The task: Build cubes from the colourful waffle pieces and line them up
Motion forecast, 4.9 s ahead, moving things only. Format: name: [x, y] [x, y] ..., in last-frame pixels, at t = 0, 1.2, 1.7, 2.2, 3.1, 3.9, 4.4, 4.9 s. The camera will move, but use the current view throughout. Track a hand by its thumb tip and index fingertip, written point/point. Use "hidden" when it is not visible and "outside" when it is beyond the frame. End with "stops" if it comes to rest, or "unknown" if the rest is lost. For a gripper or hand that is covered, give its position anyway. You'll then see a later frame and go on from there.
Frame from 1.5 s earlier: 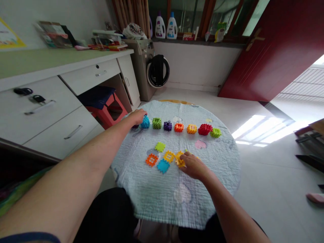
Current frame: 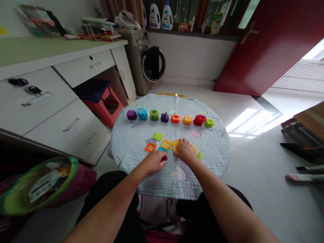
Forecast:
yellow square waffle piece: [176, 145] [174, 157] [173, 157] [173, 156] [189, 119] hidden hidden hidden
left hand: [165, 162]/[166, 162] [162, 156]/[164, 155] [160, 156]/[162, 153] [169, 159]/[170, 156] [169, 161]/[170, 157] [169, 160]/[170, 157] [166, 165]/[166, 166] [163, 168]/[164, 169]
right hand: [175, 151]/[179, 144] [177, 151]/[175, 141] [173, 162]/[173, 154] [175, 159]/[175, 154] [188, 126]/[189, 118] [189, 122]/[188, 113] [195, 151]/[193, 145] [189, 152]/[193, 146]

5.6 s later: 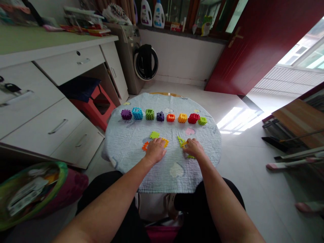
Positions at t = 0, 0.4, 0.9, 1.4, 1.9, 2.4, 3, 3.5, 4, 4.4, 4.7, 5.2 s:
yellow square waffle piece: [184, 144] [187, 143] [182, 144] [182, 145] [176, 147] [168, 148] [172, 142] [183, 115] hidden hidden hidden hidden
yellow square waffle piece: [165, 142] [166, 142] [167, 141] [170, 144] [171, 147] hidden hidden hidden hidden hidden hidden hidden
solid blue square waffle piece: [157, 149] [157, 149] [157, 149] [157, 149] [157, 149] [157, 149] [157, 149] [157, 149] [157, 149] [156, 151] [161, 148] [168, 151]
left hand: [166, 151]/[165, 144] [163, 145]/[164, 144] [166, 145]/[166, 145] [171, 148]/[171, 142] [170, 146]/[172, 140] [149, 138]/[151, 134] [144, 147]/[146, 143] [147, 144]/[146, 141] [144, 144]/[145, 139] [144, 145]/[148, 141] [146, 145]/[150, 140] [167, 158]/[173, 146]
right hand: [184, 149]/[187, 144] [186, 148]/[188, 142] [183, 150]/[181, 142] [182, 150]/[180, 141] [177, 152]/[174, 143] [169, 154]/[170, 145] [173, 147]/[173, 140] [185, 120]/[184, 113] [183, 119]/[182, 111] [154, 158]/[157, 146] [162, 150]/[163, 151] [169, 150]/[168, 144]

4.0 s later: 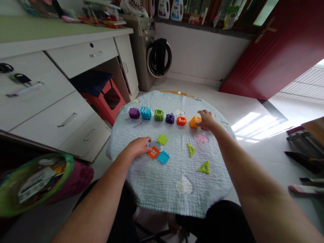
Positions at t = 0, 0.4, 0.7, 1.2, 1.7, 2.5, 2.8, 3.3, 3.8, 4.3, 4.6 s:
solid blue square waffle piece: [163, 157] [162, 158] [169, 157] [177, 163] [160, 142] [146, 109] [147, 110] [147, 110] [147, 110] hidden hidden
orange square waffle piece: [153, 153] [153, 153] [153, 153] [153, 153] [153, 153] [153, 153] [153, 153] [153, 153] [156, 151] [174, 150] [177, 149]
left hand: [150, 149]/[152, 143] [150, 151]/[155, 146] [152, 151]/[157, 146] [175, 172]/[183, 158] [160, 149]/[164, 138] [141, 113]/[147, 105] [142, 114]/[148, 106] [146, 127]/[151, 118] [155, 157]/[153, 150] [176, 158]/[176, 148] [179, 156]/[178, 146]
right hand: [197, 124]/[196, 114] [160, 167]/[165, 153] [170, 159]/[171, 160] [179, 163]/[178, 154] [178, 167]/[175, 155] [183, 173]/[178, 165] [183, 173]/[178, 165] [182, 174]/[177, 166] [181, 174]/[177, 165] [175, 155]/[170, 152] [178, 151]/[175, 148]

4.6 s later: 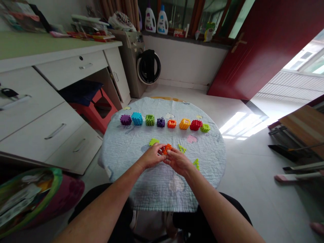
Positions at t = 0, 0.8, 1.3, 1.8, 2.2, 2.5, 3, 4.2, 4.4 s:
orange square waffle piece: [167, 149] [171, 121] [170, 122] [171, 122] hidden hidden hidden hidden hidden
lime square waffle piece: [154, 142] [154, 142] [154, 142] [154, 142] [156, 144] [157, 147] [166, 151] [161, 154] [161, 154]
lime triangle waffle piece: [196, 163] [196, 163] [196, 163] [196, 163] [196, 163] [196, 163] [196, 163] [188, 145] [185, 150]
left hand: [169, 157]/[169, 147] [157, 142]/[156, 138] [154, 141]/[154, 137] [149, 145]/[151, 139] [151, 148]/[159, 141] [154, 152]/[159, 143] [165, 157]/[169, 143] [151, 154]/[153, 145] [151, 154]/[153, 146]
right hand: [167, 151]/[165, 149] [174, 124]/[173, 121] [174, 125]/[172, 119] [190, 151]/[187, 144] [179, 164]/[175, 156] [177, 163]/[173, 154] [164, 159]/[164, 150] [187, 148]/[187, 144] [191, 150]/[188, 149]

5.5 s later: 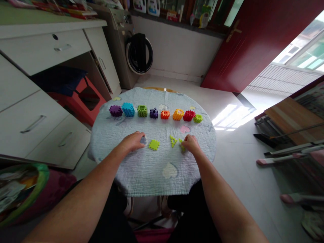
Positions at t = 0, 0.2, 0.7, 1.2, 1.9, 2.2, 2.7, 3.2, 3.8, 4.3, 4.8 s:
lime square waffle piece: [154, 144] [154, 144] [154, 144] [154, 144] [154, 144] [152, 145] [154, 146] [154, 145] [155, 145] [201, 119] [199, 117]
lime triangle waffle piece: [182, 144] [180, 143] [176, 139] [172, 137] [155, 140] [153, 141] hidden hidden hidden hidden hidden
left hand: [143, 146]/[145, 137] [143, 146]/[145, 138] [144, 146]/[146, 138] [144, 145]/[146, 137] [145, 146]/[146, 137] [144, 145]/[146, 137] [144, 146]/[146, 137] [144, 146]/[146, 137] [141, 144]/[142, 136] [140, 142]/[140, 134] [139, 141]/[140, 133]
right hand: [184, 144]/[185, 142] [182, 146]/[183, 142] [176, 140]/[178, 138] [171, 141]/[173, 138] [156, 143]/[156, 139] [152, 142]/[155, 139] [157, 151]/[150, 139] [152, 150]/[152, 141] [156, 147]/[156, 139] [203, 123]/[200, 115] [201, 119]/[197, 113]

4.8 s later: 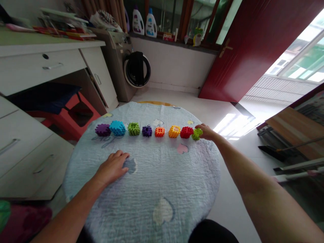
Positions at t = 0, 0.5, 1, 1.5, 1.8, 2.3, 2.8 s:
right hand: [201, 136]/[195, 129] [201, 137]/[193, 129] [195, 150]/[193, 138] [159, 208]/[152, 193] [161, 202]/[156, 190] stops

